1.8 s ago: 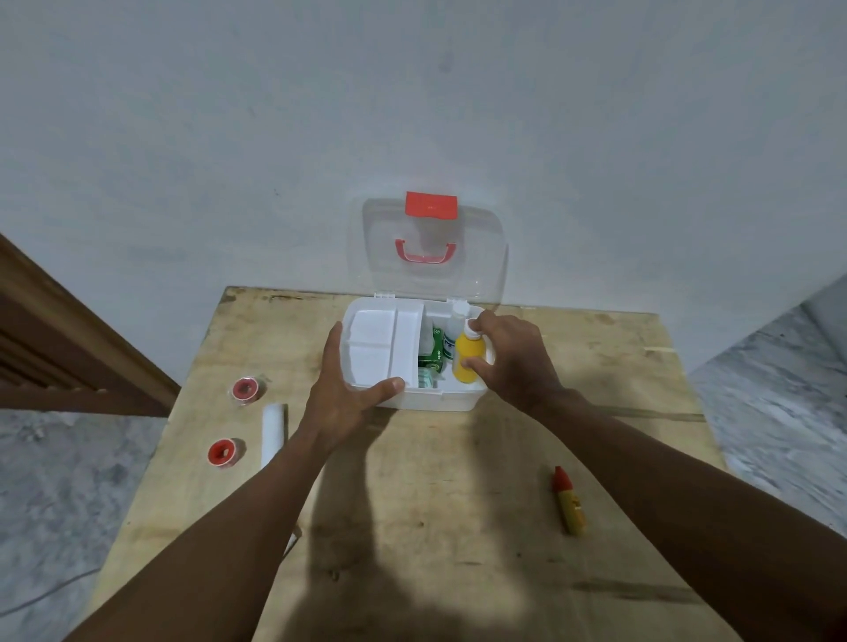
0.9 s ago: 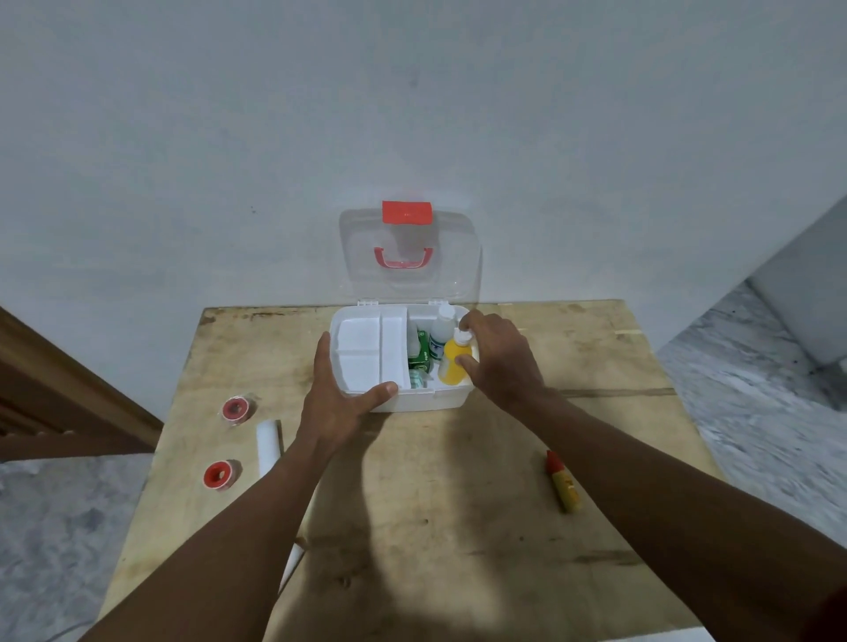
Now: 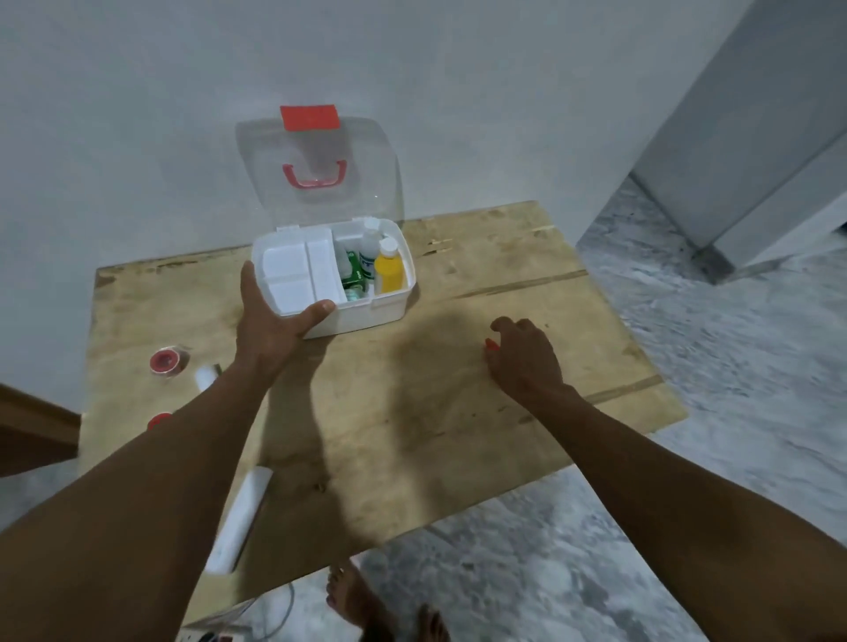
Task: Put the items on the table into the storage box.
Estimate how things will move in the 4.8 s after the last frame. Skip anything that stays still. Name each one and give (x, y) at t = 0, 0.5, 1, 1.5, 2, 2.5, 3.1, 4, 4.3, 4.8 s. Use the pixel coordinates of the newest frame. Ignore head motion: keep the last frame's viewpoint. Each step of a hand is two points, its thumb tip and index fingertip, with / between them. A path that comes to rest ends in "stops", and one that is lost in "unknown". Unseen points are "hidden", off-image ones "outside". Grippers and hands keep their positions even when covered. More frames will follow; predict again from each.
small yellow bottle with red cap: (491, 347) (488, 341) (383, 255) (351, 259) (357, 260) hidden hidden (369, 285) stops
right hand: (489, 344)/(494, 326) (492, 360)/(478, 316) (395, 275)/(381, 229) (354, 263)/(357, 239) (361, 273)/(361, 245) (370, 275)/(370, 271) (367, 271)/(365, 269) (391, 268)/(408, 256) (390, 308)/(402, 230) (377, 311)/(374, 225)

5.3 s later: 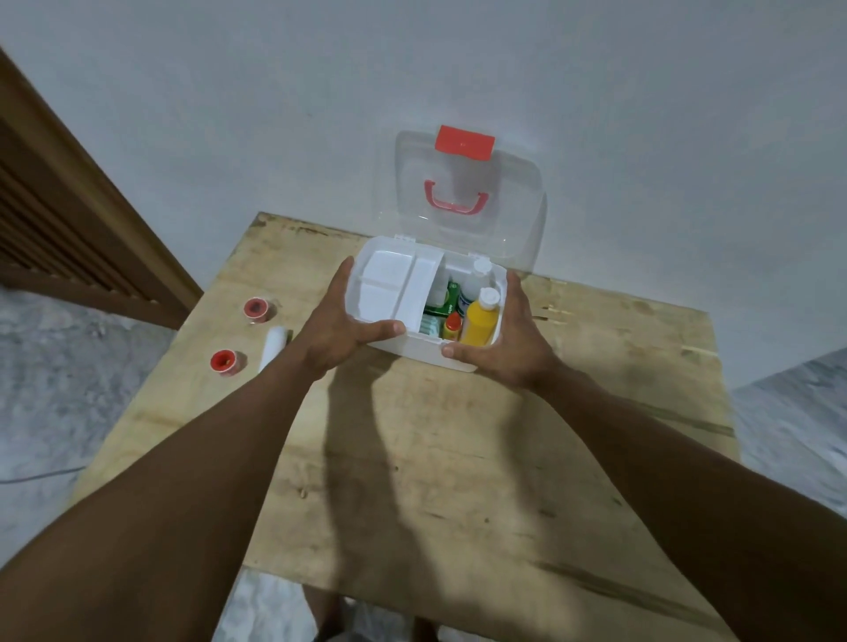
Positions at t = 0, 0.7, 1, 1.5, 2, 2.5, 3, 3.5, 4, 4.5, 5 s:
pair of white gauze rolls: (221, 463) (221, 463) (221, 463) (227, 456) (288, 371) (440, 275) (434, 269) (462, 297) (470, 324) (475, 333) (475, 333)
left hand: (406, 323)/(381, 267) (313, 421)/(283, 381) (253, 488)/(204, 433) (250, 454)/(217, 446) (307, 385)/(282, 371) (447, 270)/(439, 269) (435, 279)/(449, 262) (450, 316)/(483, 298) (446, 323)/(482, 313) (444, 321)/(464, 312) (323, 326)/(304, 289)
right hand: (438, 348)/(490, 270) (440, 350)/(491, 274) (440, 346)/(493, 276) (447, 344)/(487, 276) (444, 351)/(499, 270) (442, 347)/(501, 269) (440, 345)/(491, 266) (442, 344)/(475, 260) (446, 350)/(482, 267) stops

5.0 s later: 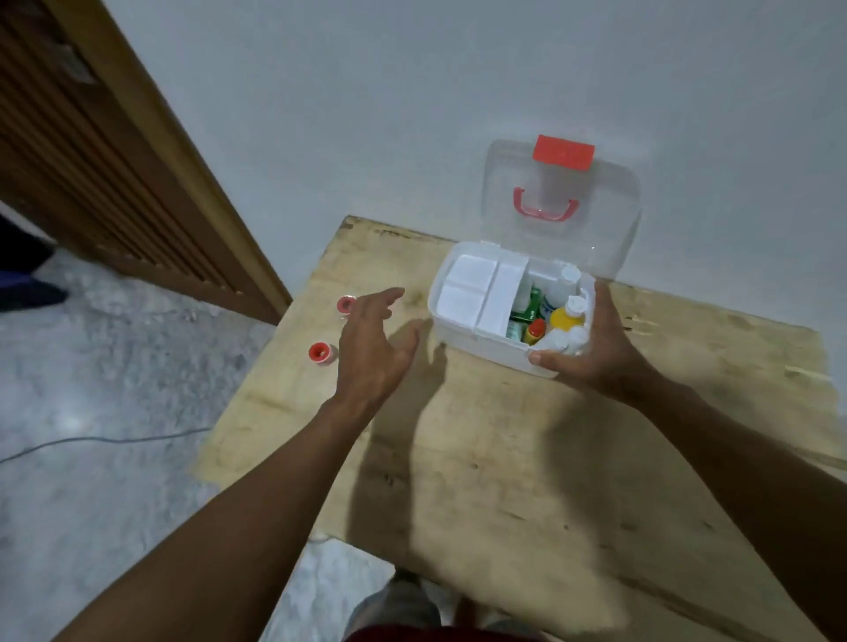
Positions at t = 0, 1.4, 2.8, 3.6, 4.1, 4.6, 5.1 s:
white gauze roll: hidden (498, 261) (501, 295) stops
red tape roll in clear wrap: (347, 304) (347, 304) (347, 304) (347, 304) (347, 304) (347, 304) (376, 282)
left hand: (419, 326)/(403, 291) (495, 289)/(511, 223) (514, 306)/(492, 248) (336, 366)/(319, 361) (377, 333)/(329, 291) (373, 311)/(349, 281) (395, 288)/(378, 270)
right hand: (528, 358)/(571, 278) (534, 355)/(590, 278) (528, 357)/(580, 277) (531, 358)/(564, 278) (500, 359)/(553, 261) (506, 348)/(574, 260) (543, 356)/(581, 272)

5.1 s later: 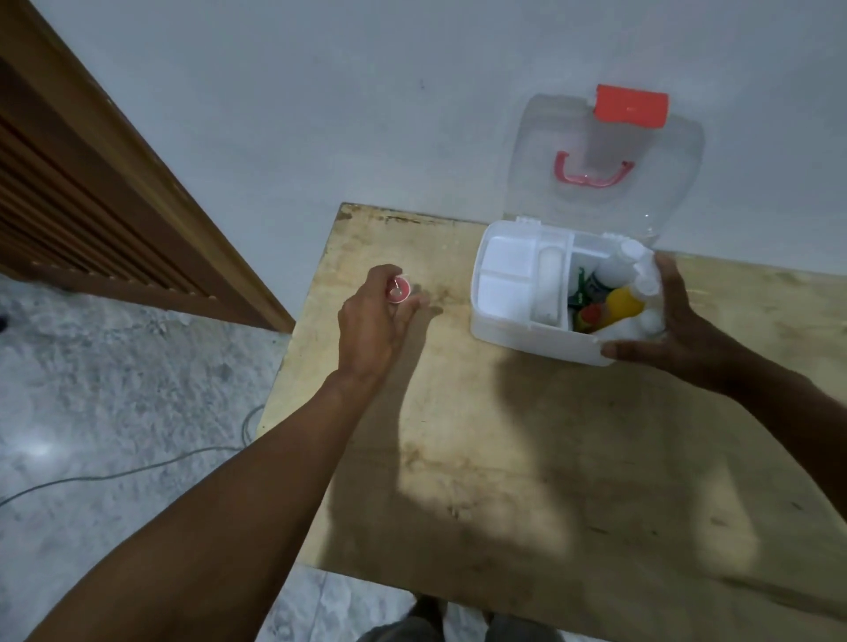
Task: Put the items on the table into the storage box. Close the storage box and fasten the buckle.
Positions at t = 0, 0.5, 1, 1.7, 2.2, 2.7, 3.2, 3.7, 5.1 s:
red tape roll in clear wrap: (398, 289) (517, 242) (515, 246) (511, 258) stops
left hand: (422, 293)/(398, 273) (538, 252)/(522, 222) (539, 264)/(520, 245) (548, 264)/(518, 226) (561, 280)/(521, 251) (574, 288)/(503, 220) (521, 241)/(474, 217) (554, 323)/(519, 260) (555, 335)/(524, 250)
right hand: (604, 351)/(639, 251) (609, 357)/(650, 252) (605, 355)/(637, 247) (603, 353)/(634, 249) (600, 360)/(622, 265) (595, 355)/(628, 254) (596, 351)/(627, 252) (602, 354)/(623, 253) (653, 104)/(649, 105)

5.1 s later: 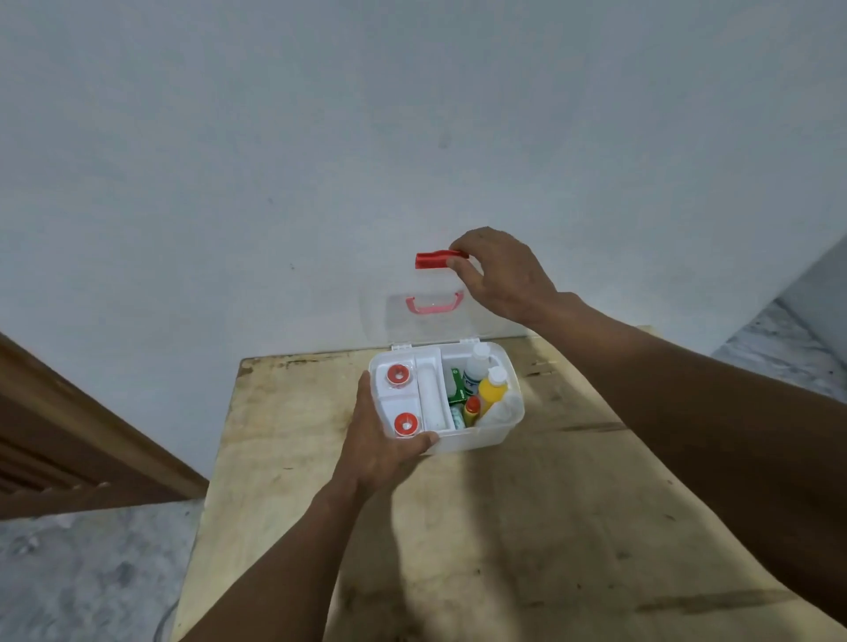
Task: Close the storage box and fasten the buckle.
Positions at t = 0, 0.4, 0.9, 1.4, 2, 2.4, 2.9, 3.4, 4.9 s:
left hand: (443, 433)/(401, 370) (439, 434)/(385, 375) (432, 450)/(399, 383) (430, 433)/(381, 362) (422, 429)/(379, 363) (423, 424)/(383, 373) (443, 445)/(385, 375) (441, 435)/(377, 379) (441, 437)/(375, 387)
right hand: (453, 259)/(454, 257) (461, 322)/(461, 325) (466, 411)/(473, 409) (466, 431)/(473, 423) (493, 442)/(511, 370) (478, 438)/(509, 373) (464, 448)/(500, 374) (457, 437)/(503, 375) (453, 435)/(501, 375)

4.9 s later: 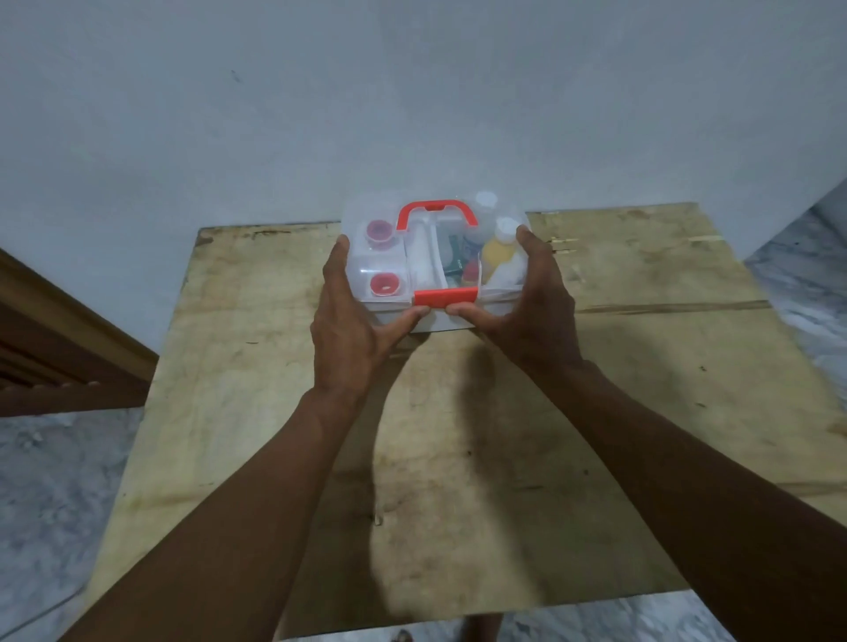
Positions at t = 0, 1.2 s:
clear storage box with red handle and buckle: (437, 259) (430, 196)
left hand: (430, 300)/(350, 242) (424, 241)/(359, 172)
right hand: (445, 301)/(509, 231) (441, 238)/(493, 163)

